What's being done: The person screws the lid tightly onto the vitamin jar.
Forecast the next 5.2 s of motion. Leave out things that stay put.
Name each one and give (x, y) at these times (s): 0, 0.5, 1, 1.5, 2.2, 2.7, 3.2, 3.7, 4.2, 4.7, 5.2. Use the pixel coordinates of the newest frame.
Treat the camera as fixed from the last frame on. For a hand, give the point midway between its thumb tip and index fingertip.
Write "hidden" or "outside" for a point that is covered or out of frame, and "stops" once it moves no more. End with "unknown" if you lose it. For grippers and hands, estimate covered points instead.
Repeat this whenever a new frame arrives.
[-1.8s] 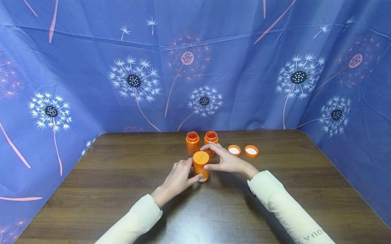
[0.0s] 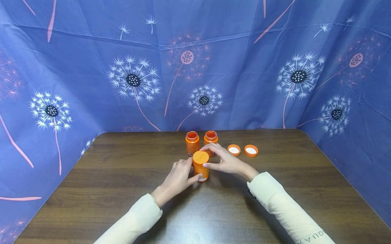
orange vitamin jar: (201, 172) (201, 172) (201, 172) (195, 168) (179, 161) (171, 159) (163, 156) (159, 154) stops
orange screw lid: (201, 158) (201, 158) (200, 158) (195, 155) (177, 149) (168, 147) (160, 145) (155, 143) stops
left hand: (202, 171) (202, 171) (202, 170) (195, 169) (178, 163) (170, 161) (163, 159) (158, 158) (157, 154) (156, 146) (164, 139)
right hand: (205, 160) (206, 160) (206, 160) (214, 155) (231, 149) (237, 150) stops

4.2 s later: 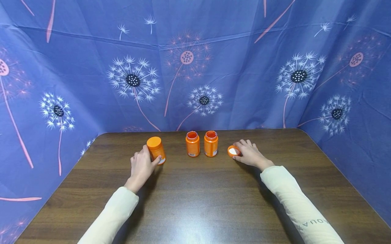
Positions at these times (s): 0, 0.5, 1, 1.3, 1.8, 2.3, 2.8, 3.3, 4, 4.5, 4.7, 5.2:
orange vitamin jar: (193, 144) (193, 144) (193, 144) (193, 144) (193, 144) (193, 144) (193, 144) (193, 144) (192, 147) (193, 152) (193, 154) (194, 158)
orange screw lid: (234, 151) (233, 152) (231, 150) (230, 150) (230, 150) (228, 150) (226, 152) (225, 152) (224, 151) (222, 151) (221, 151) (217, 152)
left hand: (157, 154) (156, 146) (163, 139) (172, 140) (185, 143) (190, 143) (193, 141) (195, 140) (195, 144) (195, 149) (195, 152) (197, 156)
right hand: (238, 152) (237, 153) (235, 151) (234, 150) (233, 152) (231, 152) (229, 153) (228, 154) (228, 153) (225, 153) (224, 153) (221, 154)

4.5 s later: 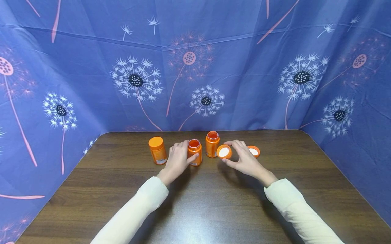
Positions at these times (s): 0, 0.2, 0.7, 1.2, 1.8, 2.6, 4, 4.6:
orange vitamin jar: (195, 152) (195, 155) (196, 159) (199, 164) (200, 165) (201, 166) stops
orange screw lid: (224, 152) (223, 152) (220, 153) (217, 154) (214, 154) (213, 153) (205, 154) (202, 155)
left hand: (197, 150) (197, 152) (199, 156) (202, 161) (203, 163) stops
right hand: (227, 154) (225, 153) (223, 154) (221, 155) (218, 155) (216, 155) (209, 156) (206, 158)

